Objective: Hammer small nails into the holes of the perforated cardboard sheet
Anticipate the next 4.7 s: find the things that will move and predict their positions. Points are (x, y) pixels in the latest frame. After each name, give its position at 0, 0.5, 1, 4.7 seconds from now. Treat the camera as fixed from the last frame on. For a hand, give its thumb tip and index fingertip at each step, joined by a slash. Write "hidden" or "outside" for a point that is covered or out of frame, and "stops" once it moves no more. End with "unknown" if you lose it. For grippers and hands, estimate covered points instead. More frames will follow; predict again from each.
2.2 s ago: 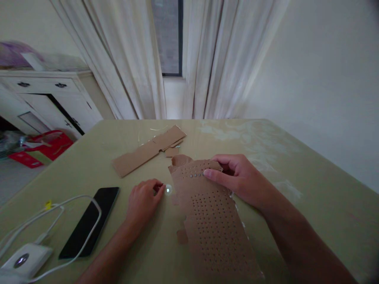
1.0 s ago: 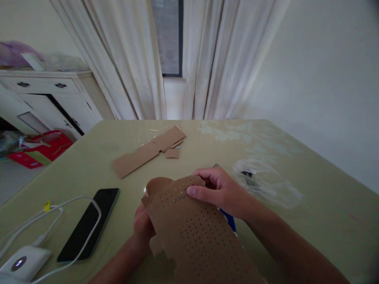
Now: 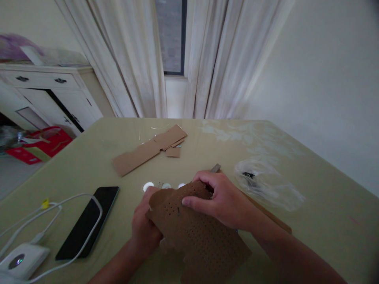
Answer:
perforated cardboard sheet: (198, 233) (212, 235) (210, 236) (199, 236)
right hand: (182, 201)/(196, 198) (188, 192)/(200, 195) (187, 194)/(199, 197) (183, 204)/(191, 195)

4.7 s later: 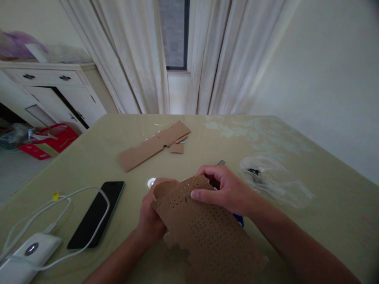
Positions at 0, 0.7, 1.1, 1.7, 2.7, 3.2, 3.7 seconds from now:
perforated cardboard sheet: (204, 230) (206, 238) (208, 228) (216, 216) (191, 233) (187, 236) (187, 232)
small metal nail: (186, 200) (184, 191) hidden hidden hidden hidden hidden
left hand: (178, 195)/(175, 186) (178, 194)/(181, 197) (155, 178)/(156, 179) (154, 177)/(152, 180) unknown
right hand: (189, 199)/(196, 190) (187, 193)/(197, 192) (194, 183)/(201, 185) (206, 171)/(215, 177) (191, 203)/(195, 192) (187, 210)/(196, 197) (186, 203)/(196, 195)

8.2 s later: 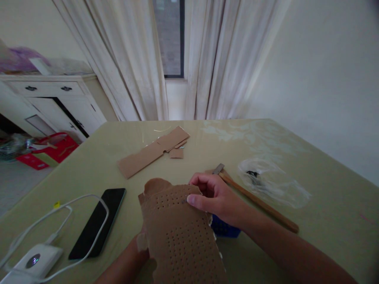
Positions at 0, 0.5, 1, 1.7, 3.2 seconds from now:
perforated cardboard sheet: (181, 235) (180, 238) (189, 230) (199, 264) (239, 251)
right hand: (185, 202)/(192, 195) (181, 212)/(190, 200) (189, 192)/(197, 188) (192, 215)/(197, 212) (274, 236)/(262, 230)

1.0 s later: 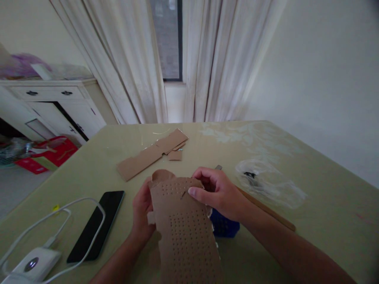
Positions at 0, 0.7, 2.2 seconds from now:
perforated cardboard sheet: (185, 231) (194, 263) (236, 251)
left hand: (161, 184)/(162, 181) (170, 213)/(178, 221) (146, 183)/(145, 182)
right hand: (184, 193)/(193, 189) (187, 215)/(193, 212) (269, 235)/(259, 230)

